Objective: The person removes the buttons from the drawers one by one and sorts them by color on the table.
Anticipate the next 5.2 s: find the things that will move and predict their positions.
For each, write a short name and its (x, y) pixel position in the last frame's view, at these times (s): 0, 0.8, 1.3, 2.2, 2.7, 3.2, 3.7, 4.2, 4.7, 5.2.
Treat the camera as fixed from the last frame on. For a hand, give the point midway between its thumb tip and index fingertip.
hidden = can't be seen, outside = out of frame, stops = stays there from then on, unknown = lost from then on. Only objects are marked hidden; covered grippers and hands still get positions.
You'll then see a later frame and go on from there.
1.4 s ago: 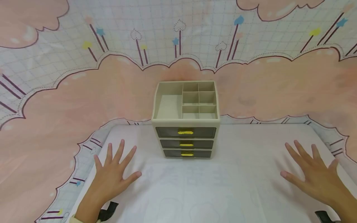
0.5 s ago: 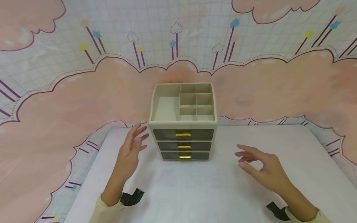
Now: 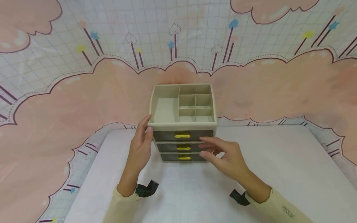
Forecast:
translucent gray drawer with gold handle: (182, 136) (182, 135) (183, 135) (182, 143) (182, 147) (182, 150) stops
right hand: (197, 147) (177, 138) (176, 137) (176, 153) (177, 162) (176, 169) (177, 172) (167, 148) (159, 146) (159, 148)

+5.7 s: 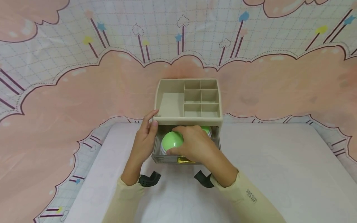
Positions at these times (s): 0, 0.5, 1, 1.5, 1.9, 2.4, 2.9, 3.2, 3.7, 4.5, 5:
green button with white base: (173, 143) (173, 143) (174, 141) (176, 137) (188, 134) (221, 132) (240, 129) (243, 131) (239, 137) (234, 146) (233, 148)
right hand: (165, 143) (167, 144) (168, 142) (170, 137) (183, 134) (217, 133) (236, 128) (240, 129) (234, 136) (229, 144) (227, 146)

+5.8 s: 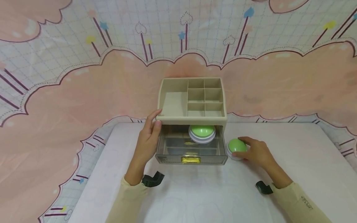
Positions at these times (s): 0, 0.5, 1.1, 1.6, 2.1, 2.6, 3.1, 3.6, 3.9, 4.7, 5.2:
green button with white base: (202, 133) (202, 133) (202, 133) (202, 133) (202, 133) (200, 133) (198, 138) (198, 140) (197, 142) (203, 141) (201, 141)
right hand: (231, 146) (233, 142) (231, 133) (218, 136) (198, 139) (191, 134) (193, 138) (191, 139) (191, 142) (196, 141) (194, 142)

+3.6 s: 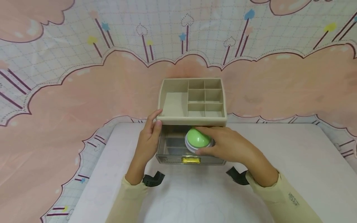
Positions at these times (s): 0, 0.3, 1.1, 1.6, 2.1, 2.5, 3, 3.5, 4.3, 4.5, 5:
green button with white base: (198, 140) (198, 142) (203, 142) (201, 142) (203, 140) (205, 140) (212, 137) (239, 125) (260, 131) (264, 133) (263, 141)
right hand: (191, 140) (192, 142) (196, 142) (195, 142) (198, 139) (201, 139) (210, 135) (238, 124) (260, 130) (263, 132) (262, 139)

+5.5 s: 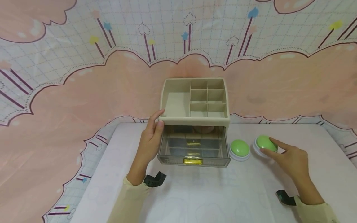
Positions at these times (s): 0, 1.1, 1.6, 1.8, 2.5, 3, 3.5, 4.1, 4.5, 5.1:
translucent gray drawer with gold handle: (194, 147) (194, 147) (194, 147) (194, 147) (194, 147) (194, 147) (194, 147) (194, 146) (194, 145) (194, 136)
right hand: (263, 144) (260, 148) (259, 148) (259, 148) (260, 143) (242, 144) (218, 155) (209, 157) (209, 152) (207, 135)

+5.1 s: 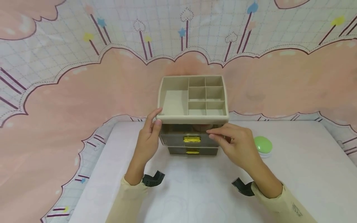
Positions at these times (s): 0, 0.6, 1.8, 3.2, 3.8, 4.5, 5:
translucent gray drawer with gold handle: (192, 144) (192, 144) (192, 144) (194, 142) (193, 142) (194, 149) (195, 154)
right hand: (205, 135) (192, 145) (187, 135) (188, 144) (188, 145) (189, 158) (191, 166)

